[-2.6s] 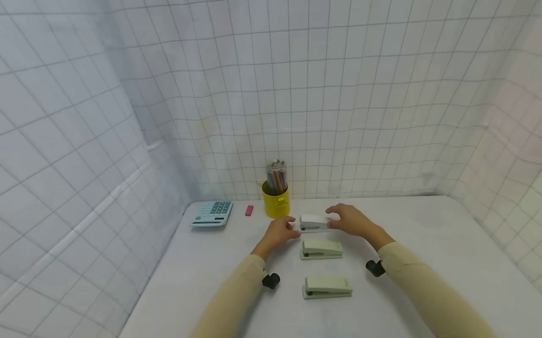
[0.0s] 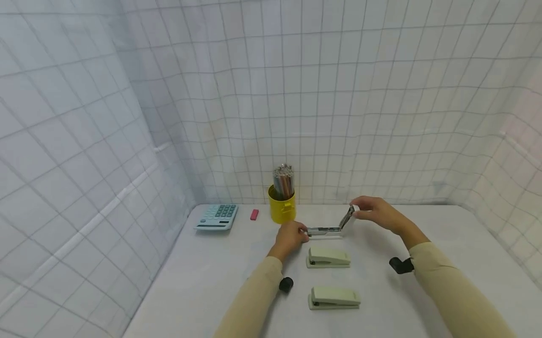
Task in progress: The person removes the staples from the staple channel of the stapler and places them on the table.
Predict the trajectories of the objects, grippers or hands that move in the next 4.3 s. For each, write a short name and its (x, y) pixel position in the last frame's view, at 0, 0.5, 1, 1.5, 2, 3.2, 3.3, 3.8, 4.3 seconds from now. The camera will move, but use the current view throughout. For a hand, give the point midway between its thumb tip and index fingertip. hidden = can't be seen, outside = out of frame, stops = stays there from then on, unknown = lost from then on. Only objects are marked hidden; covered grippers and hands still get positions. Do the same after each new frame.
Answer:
white stapler: (330, 230) (334, 231) (329, 231) (315, 232) (313, 232) (314, 234) (316, 235) (321, 231) (334, 231)
silver strip of staples: hidden hidden hidden hidden hidden (311, 230) (310, 230) (322, 221) (381, 216)
right hand: (342, 209) (361, 225) (324, 222) (311, 231) (309, 234) (303, 226) (304, 226) (316, 217) (373, 216)

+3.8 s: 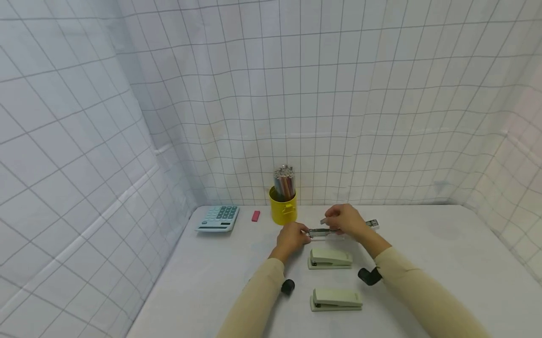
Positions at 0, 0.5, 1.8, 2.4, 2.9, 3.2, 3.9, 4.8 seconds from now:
white stapler: (322, 232) (336, 231) (338, 235) stops
pale green stapler: (330, 258) (330, 258) (330, 258) (330, 258) (319, 255) (318, 256) (332, 258) (341, 259)
silver strip of staples: (324, 222) (383, 216) (386, 243) stops
left hand: (301, 236) (300, 236) (292, 247) (302, 261) stops
right hand: (317, 218) (375, 216) unknown

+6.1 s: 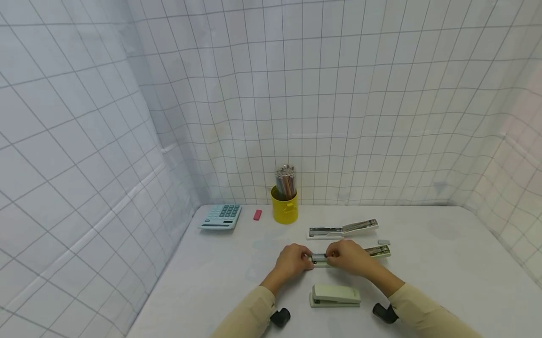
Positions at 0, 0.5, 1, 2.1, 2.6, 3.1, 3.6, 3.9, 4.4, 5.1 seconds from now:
pale green stapler: (322, 260) (320, 260) (319, 260) (320, 262) (327, 262) (340, 258) stops
pale green stapler: (335, 296) (335, 296) (335, 296) (335, 296) (335, 296) (335, 296) (335, 296) (335, 296) (335, 296) (321, 293)
silver strip of staples: (318, 255) (318, 256) (318, 256) (315, 255) (320, 249) (382, 266) (382, 274) stops
left hand: (304, 261) (304, 262) (304, 262) (303, 261) (304, 261) (304, 262) (304, 261) (302, 262) (303, 292) (305, 302)
right hand: (318, 259) (314, 261) (314, 258) (308, 251) (315, 247) (373, 265) (377, 276) (379, 273) (336, 275) (307, 296)

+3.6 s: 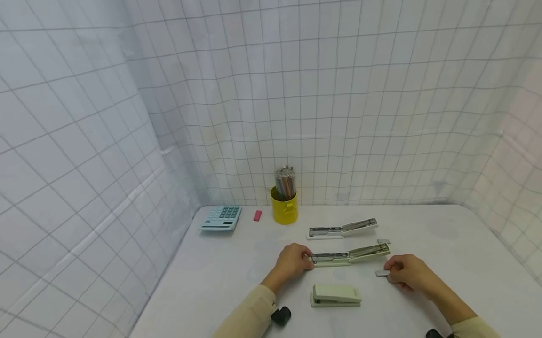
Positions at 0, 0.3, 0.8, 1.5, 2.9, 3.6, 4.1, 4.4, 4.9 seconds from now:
pale green stapler: (335, 295) (335, 295) (335, 295) (322, 292) (337, 296) (346, 296) (347, 296) (348, 297) (341, 298)
left hand: (304, 261) (303, 261) (304, 291) (306, 302) stops
right hand: (377, 275) (379, 271) (336, 274) (307, 295) (331, 278) (357, 275) (372, 278) (380, 290) (342, 286)

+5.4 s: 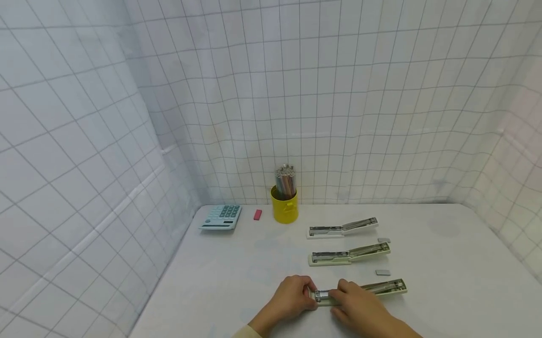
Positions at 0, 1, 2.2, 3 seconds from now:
pale green stapler: (324, 299) (322, 299) (322, 301) (348, 295)
silver strip of staples: (323, 295) (320, 295) (321, 291) (397, 318)
right hand: (320, 305) (317, 298) (316, 287) (389, 318)

